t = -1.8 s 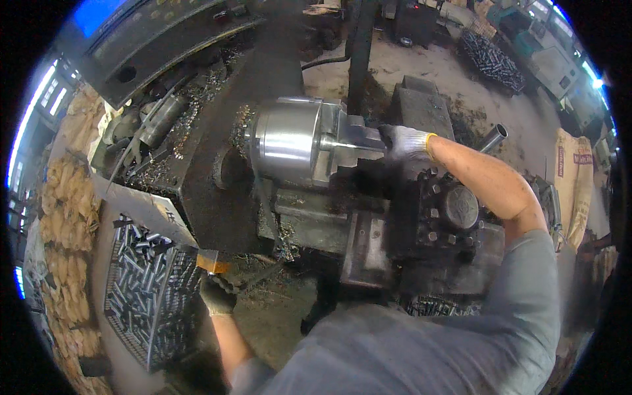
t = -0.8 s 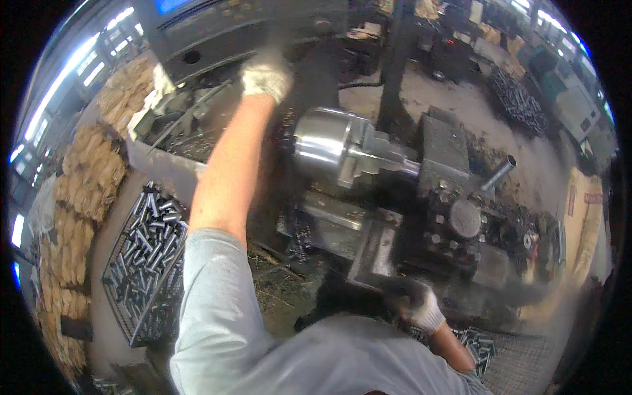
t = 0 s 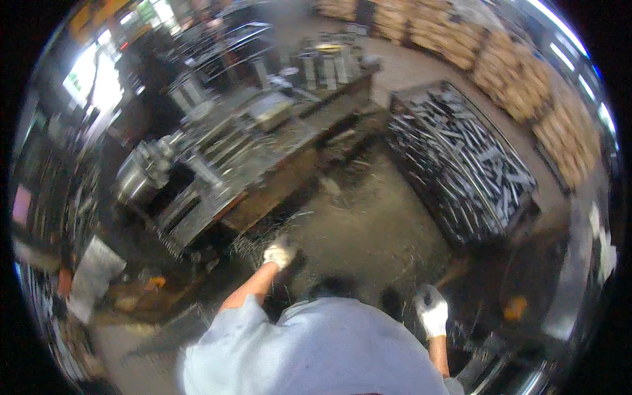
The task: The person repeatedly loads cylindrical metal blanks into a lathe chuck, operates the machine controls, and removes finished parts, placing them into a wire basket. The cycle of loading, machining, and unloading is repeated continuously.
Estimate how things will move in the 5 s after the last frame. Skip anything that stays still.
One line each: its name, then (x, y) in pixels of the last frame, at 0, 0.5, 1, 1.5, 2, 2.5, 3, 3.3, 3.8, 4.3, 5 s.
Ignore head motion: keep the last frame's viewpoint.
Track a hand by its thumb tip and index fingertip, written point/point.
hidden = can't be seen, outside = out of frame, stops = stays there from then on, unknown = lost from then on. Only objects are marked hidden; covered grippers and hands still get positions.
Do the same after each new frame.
steel plug gauge with handle: hidden hidden hidden hidden hidden (242, 81) (206, 115) (199, 135) (200, 137) (200, 133) (279, 78)
left hand: (298, 244)/(290, 240) (175, 292)/(178, 297) (160, 307)/(160, 316) (161, 229)/(146, 239) (153, 229)/(140, 230) (157, 171)/(140, 157) (186, 155)/(176, 150) (184, 155)/(176, 152) (182, 155)/(176, 145) (180, 156)/(176, 145) (143, 177)/(128, 155)
right hand: (418, 297)/(423, 287) (311, 219)/(311, 209) (280, 147)/(273, 139) (251, 103)/(249, 101) (306, 93)/(306, 90) (254, 76)/(259, 72) (221, 109)/(223, 106) (215, 126)/(217, 123) (216, 129)/(214, 127) (215, 123)/(216, 119) (292, 86)/(291, 83)

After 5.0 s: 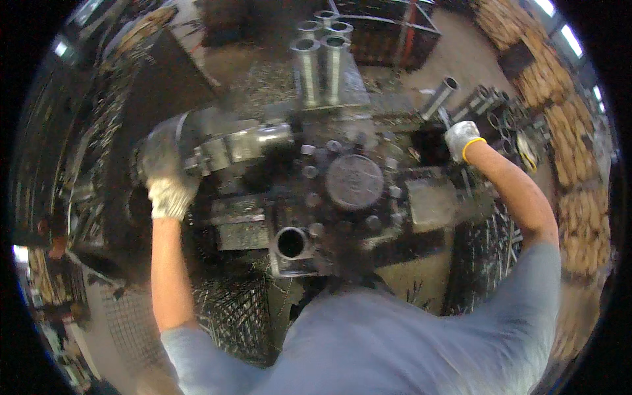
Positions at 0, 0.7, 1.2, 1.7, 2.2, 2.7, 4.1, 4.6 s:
machined steel tube: (275, 134) (274, 132) (237, 272) (296, 289) (361, 265) (357, 269) stops
machined steel tube: (292, 246) (292, 246) (292, 246) (292, 246) (294, 234) (229, 279) (289, 134) (274, 136)
split metal clamping sleeve: hidden hidden (240, 219) (279, 285) (281, 269) (284, 251) hidden hidden
steel lathe chuck: (186, 148) (179, 159) stops
left hand: (191, 164)/(174, 125) (192, 159)/(169, 127) (271, 251)/(250, 216) (264, 268)/(277, 262) (315, 231)/(287, 206) (193, 256)/(221, 242) (172, 301)/(182, 295) (165, 298)/(166, 297)
right hand: (456, 155)/(456, 144) (289, 150)/(293, 142) (314, 248)/(306, 213) (317, 309)/(310, 285) (361, 264)/(372, 249) (286, 259)/(293, 246) (304, 146)/(304, 129) (370, 120)/(369, 93)

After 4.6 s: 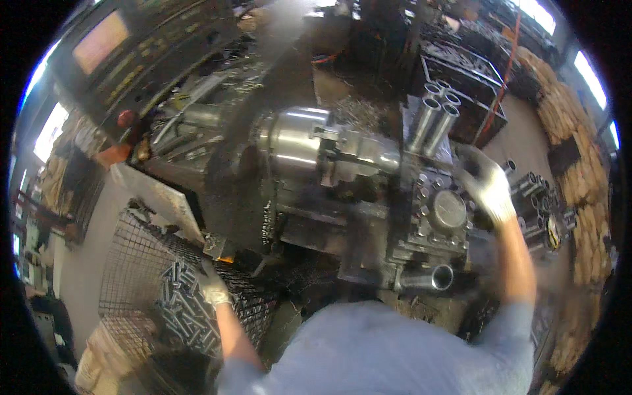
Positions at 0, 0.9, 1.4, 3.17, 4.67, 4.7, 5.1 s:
machined steel tube: (427, 278) (422, 282) outside outside stops
left hand: (202, 262)/(201, 262) (297, 321)/(293, 313) outside unknown
right hand: (463, 172)/(465, 153) (432, 285)/(439, 261) (298, 375)/(290, 371) outside outside outside outside

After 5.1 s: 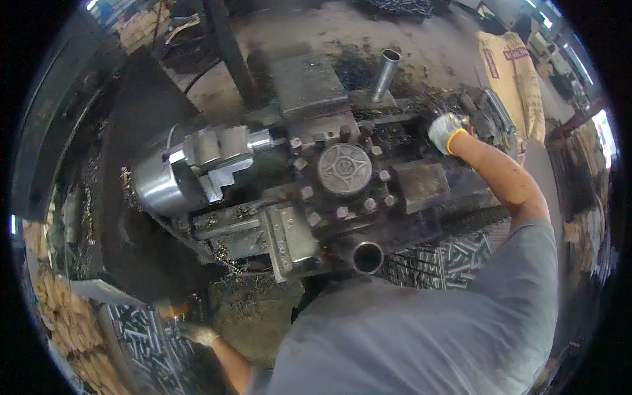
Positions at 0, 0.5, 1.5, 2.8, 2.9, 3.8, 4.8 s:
machined steel tube: (259, 140) (259, 140) (271, 132) (325, 271) (318, 289) hidden hidden
machined steel tube: (359, 253) (359, 253) (359, 253) (359, 253) (359, 253) (291, 299) (232, 147)
split metal clamping sleeve: hidden hidden hidden (248, 288) (252, 298) (260, 307) (229, 137)
steel lathe chuck: (173, 178) (173, 178) (166, 178) (163, 186) stops
left hand: (183, 318)/(177, 314) (201, 296)/(199, 293) (187, 178)/(158, 157) (230, 277)/(252, 258) (239, 302)/(265, 273) (235, 283)/(254, 275) (252, 243)/(238, 234)
right hand: (444, 143)/(441, 139) (395, 115)/(396, 105) (295, 147)/(299, 129) (342, 300)/(350, 283) (343, 315)/(344, 294) (308, 296)/(290, 280) (302, 185)/(269, 116)

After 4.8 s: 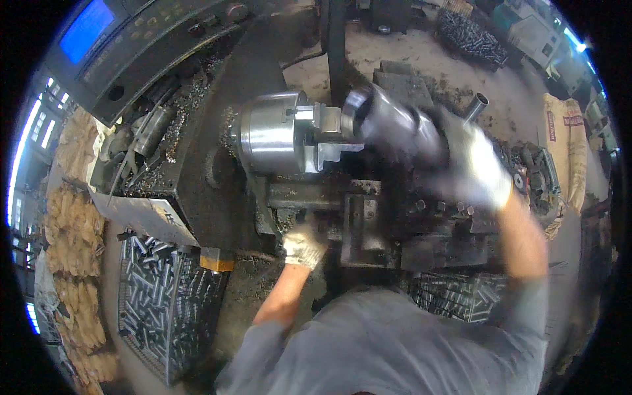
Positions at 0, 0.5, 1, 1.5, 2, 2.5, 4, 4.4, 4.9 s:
machined steel tube: (397, 122) (376, 132) (366, 124) (371, 133) (371, 133) hidden hidden hidden hidden
left hand: (322, 225)/(310, 214) (245, 273)/(250, 271) (210, 273)/(218, 274) (212, 273)/(198, 271) (220, 54)/(194, 26) (305, 366)/(304, 366) outside outside unknown
right hand: (426, 174)/(420, 113) (392, 150)/(382, 133) (376, 144)/(374, 135) (427, 126)/(428, 102) (384, 283)/(376, 261) (344, 293)/(340, 287) unknown

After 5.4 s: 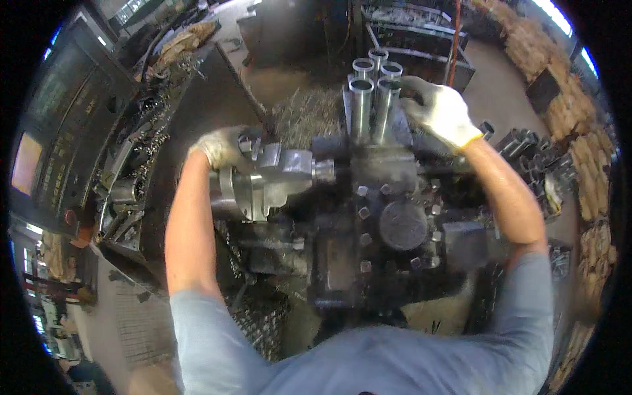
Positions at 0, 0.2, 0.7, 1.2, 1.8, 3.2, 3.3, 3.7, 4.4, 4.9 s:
machined steel tube: (323, 171) (323, 171) (323, 171) (319, 168) (326, 164) (322, 309) (308, 313) (322, 316) (406, 295) (406, 295)
machined steel tube: (385, 110) (385, 112) (240, 179) (339, 272) (334, 276) (334, 276) (334, 276) (334, 276) (324, 272) (279, 298)
split metal clamping sleeve: hidden hidden hidden hidden hidden (312, 260) (315, 280) (296, 306) (331, 284) (319, 287)
left hand: (242, 167)/(246, 124) (259, 167)/(244, 128) (264, 195)/(243, 194) (350, 276)/(337, 251) (324, 269)/(309, 242) (313, 315)/(317, 288) (314, 294)/(327, 281) (277, 291)/(302, 286) (348, 260)/(331, 220) (246, 265)/(275, 255)
right hand: (410, 102)/(404, 86) (383, 101)/(394, 96) (367, 164)/(350, 148) (333, 186)/(326, 161) (338, 180)/(326, 156) (339, 341)/(344, 309) (316, 332)/(318, 314) (334, 337)/(327, 312) (363, 325)/(368, 307) (320, 285)/(326, 280)

